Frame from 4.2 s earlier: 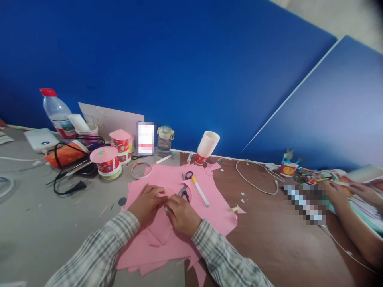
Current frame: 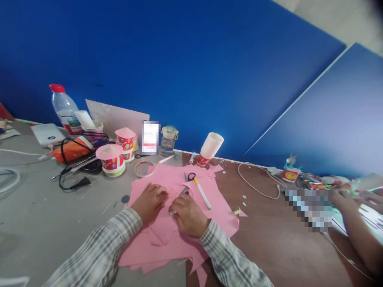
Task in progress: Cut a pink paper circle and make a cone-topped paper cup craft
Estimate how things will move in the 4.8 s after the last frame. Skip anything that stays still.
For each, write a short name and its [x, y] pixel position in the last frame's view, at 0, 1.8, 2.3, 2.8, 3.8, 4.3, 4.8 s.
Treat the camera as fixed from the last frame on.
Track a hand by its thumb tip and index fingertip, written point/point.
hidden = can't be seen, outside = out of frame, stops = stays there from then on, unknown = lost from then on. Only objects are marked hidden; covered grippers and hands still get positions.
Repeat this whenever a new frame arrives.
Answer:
small white glue stick: [172, 213] [211, 184] [219, 180] [224, 179] stops
pink paper circle (cone top): [167, 206] [167, 206] [167, 206] [167, 206] [167, 206] [173, 205] [178, 199]
left hand: [163, 204]/[171, 198] [165, 202]/[168, 192] [166, 201]/[168, 195] [165, 201]/[168, 196] [163, 206]/[160, 197] [164, 202]/[165, 195] [169, 198]/[169, 189]
right hand: [173, 214]/[169, 216] [208, 177]/[206, 176] [217, 171]/[217, 169] unknown

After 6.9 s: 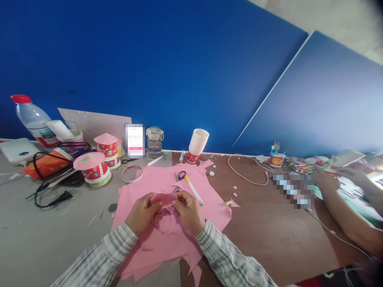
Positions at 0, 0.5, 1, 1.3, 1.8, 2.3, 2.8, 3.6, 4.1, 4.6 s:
left hand: [163, 203]/[162, 203] [164, 206]/[162, 209] [165, 206]/[165, 207] [166, 206]/[167, 206] [166, 205]/[164, 209] [165, 206]/[164, 208] [165, 207]/[165, 209] [166, 209]/[163, 213] [164, 209]/[160, 213] [164, 206]/[166, 207]

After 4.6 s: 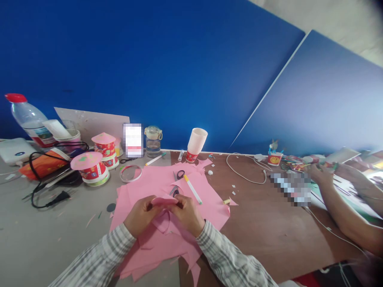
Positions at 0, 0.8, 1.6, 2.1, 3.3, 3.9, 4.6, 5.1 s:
pink paper circle (cone top): [165, 202] [166, 209] [163, 201] [165, 197] [153, 183] [151, 182] [155, 186] [163, 194]
left hand: [163, 206]/[164, 206] [151, 200]/[157, 193] [156, 194]/[151, 202] [157, 196]/[153, 200] [145, 190]/[145, 186] [145, 192]/[144, 188] [148, 194]/[146, 191] [156, 199]/[157, 194]

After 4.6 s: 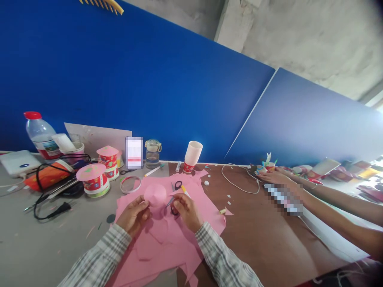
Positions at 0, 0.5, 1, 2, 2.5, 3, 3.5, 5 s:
small white glue stick: [206, 183] [206, 183] [206, 183] [206, 183] [206, 183] [188, 186] [167, 203] [159, 213]
pink paper circle (cone top): [156, 195] [163, 203] [162, 205] [147, 204] [151, 206] [151, 207] [155, 209] [154, 216]
left hand: [149, 203]/[147, 200] [157, 207]/[157, 203] [156, 206]/[154, 208] [150, 202]/[150, 193] [139, 194]/[155, 195] [138, 193]/[155, 194] [147, 197]/[158, 196] [152, 200]/[164, 200]
right hand: [174, 202]/[172, 198] [169, 204]/[170, 198] [171, 204]/[172, 196] [183, 193]/[183, 189] [208, 178]/[210, 176] [188, 190]/[185, 184] [163, 208]/[164, 205] [156, 217]/[152, 212]

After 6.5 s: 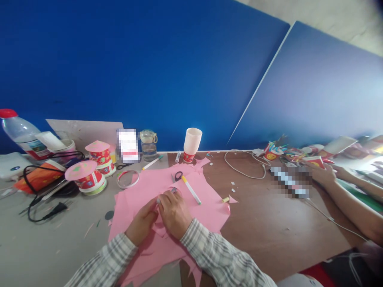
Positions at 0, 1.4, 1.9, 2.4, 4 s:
small white glue stick: [158, 201] [162, 197] [167, 193] [162, 200] [166, 191]
pink paper circle (cone top): [157, 210] [160, 208] [154, 201] [155, 200] hidden
left hand: [160, 214]/[163, 195] [158, 213]/[165, 198] [151, 203]/[154, 189] [152, 206]/[156, 189] unknown
right hand: [160, 202]/[160, 206] [164, 198]/[161, 202] [168, 193]/[167, 191] [163, 201]/[161, 203] [166, 193]/[165, 192]

